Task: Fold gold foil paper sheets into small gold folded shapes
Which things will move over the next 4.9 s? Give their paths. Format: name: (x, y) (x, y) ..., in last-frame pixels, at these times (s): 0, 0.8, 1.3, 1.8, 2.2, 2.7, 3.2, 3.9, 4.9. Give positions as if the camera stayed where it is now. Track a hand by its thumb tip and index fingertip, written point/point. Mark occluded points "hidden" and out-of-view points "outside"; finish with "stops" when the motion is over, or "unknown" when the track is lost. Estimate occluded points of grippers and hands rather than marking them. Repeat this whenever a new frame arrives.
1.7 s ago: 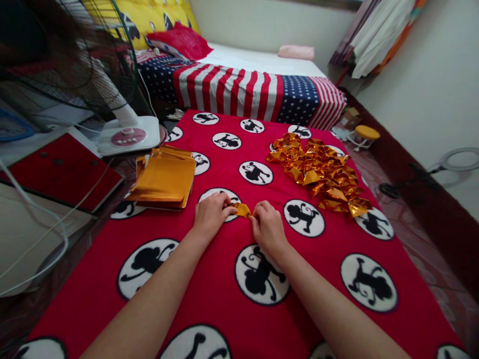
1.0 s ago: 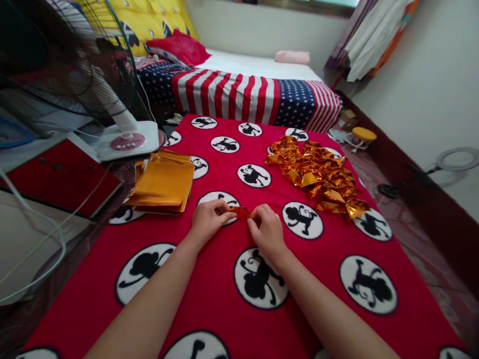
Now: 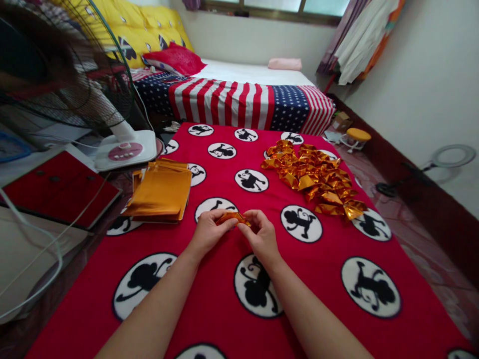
left hand: (238, 220)/(238, 217) (237, 218)/(241, 220) (240, 218)/(239, 225) (235, 218)/(237, 211) (228, 213)/(231, 214) (234, 217)/(232, 219) (236, 220)/(235, 222) (233, 218)/(232, 218) (233, 216)/(232, 210)
right hand: (240, 224)/(244, 218) (243, 222)/(242, 227) (245, 220)/(246, 230) (248, 217)/(246, 226) (253, 224)/(248, 213) (250, 219)/(248, 221) (245, 224)/(245, 226) (252, 218)/(251, 228) (250, 218)/(249, 214)

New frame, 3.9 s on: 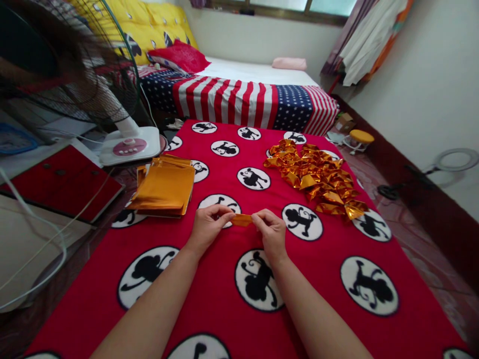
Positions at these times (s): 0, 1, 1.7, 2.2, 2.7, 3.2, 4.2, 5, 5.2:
small folded gold foil piece: (242, 219) (241, 209) (242, 212) (241, 218) (242, 214) (240, 210) (243, 215) stops
right hand: (253, 215)/(253, 224) (252, 214)/(251, 211) (245, 216)/(244, 213) (243, 219)/(243, 221) (249, 216)/(247, 217) (249, 217)/(246, 213) (253, 216)/(248, 216) (255, 216)/(249, 211) (254, 216)/(250, 215)

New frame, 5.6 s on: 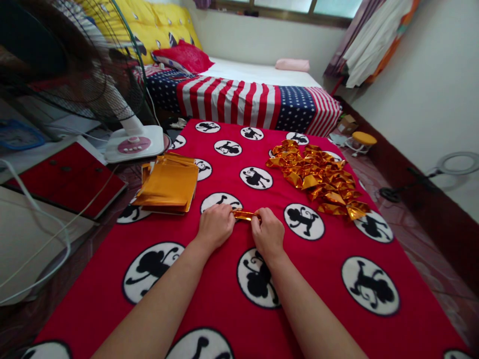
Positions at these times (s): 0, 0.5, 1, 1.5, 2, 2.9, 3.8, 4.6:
left hand: (230, 213)/(231, 216) (230, 216)/(230, 221) (230, 218)/(228, 225) (230, 218)/(229, 224) (232, 219)/(229, 226) (231, 220)/(230, 227) (232, 220)/(228, 231) (234, 221)/(229, 231)
right hand: (257, 216)/(254, 219) (257, 218)/(255, 223) (256, 219)/(255, 226) (255, 219)/(254, 227) (255, 220)/(254, 230) (253, 224)/(257, 233) stops

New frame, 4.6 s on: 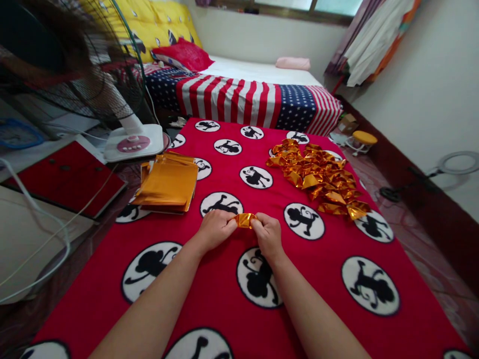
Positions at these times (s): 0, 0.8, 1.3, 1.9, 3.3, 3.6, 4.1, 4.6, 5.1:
left hand: (234, 221)/(229, 231) (233, 214)/(226, 226) (236, 216)/(228, 227) (235, 207)/(231, 223) stops

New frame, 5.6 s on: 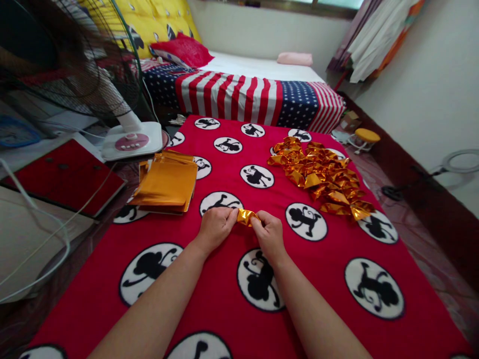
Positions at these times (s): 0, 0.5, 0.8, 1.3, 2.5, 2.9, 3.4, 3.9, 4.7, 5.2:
right hand: (253, 218)/(259, 230) (254, 218)/(259, 230) (254, 216)/(255, 229) (253, 216)/(256, 229) (252, 215)/(255, 228) (253, 215)/(256, 228) (252, 215)/(255, 227) (255, 212)/(256, 226) (257, 211)/(254, 214) (257, 212)/(254, 217)

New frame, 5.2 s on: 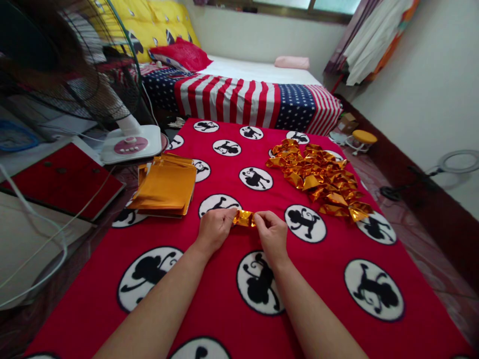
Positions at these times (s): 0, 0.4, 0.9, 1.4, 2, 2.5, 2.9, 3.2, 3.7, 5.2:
small folded gold foil piece: (244, 218) (274, 199) (303, 194) (299, 194) (299, 194) (299, 194) (299, 194) (299, 194) (299, 194) hidden
gold foil sheet with white back: (165, 184) (165, 184) (165, 184) (165, 184) (168, 185) (167, 183) (163, 184) (163, 179) (216, 191) (270, 197)
gold foil sheet with white back: hidden hidden hidden hidden hidden (169, 193) (166, 194) (165, 186) (207, 189) (225, 206)
left hand: (235, 208)/(233, 224) (228, 204)/(230, 224) (227, 204)/(230, 223) (227, 205)/(230, 221) (172, 210)/(170, 198) (163, 201)/(162, 198) (168, 199)/(162, 201) (164, 193)/(152, 196) (202, 185)/(200, 188) (227, 205)/(220, 198)
right hand: (256, 215)/(253, 220) (288, 202)/(284, 201) (305, 194)/(307, 189) (262, 212)/(258, 208) (263, 212)/(258, 211) (264, 212)/(258, 212) (264, 212)/(257, 212) (264, 212)/(258, 212) (263, 210)/(258, 213) (282, 196)/(283, 190)

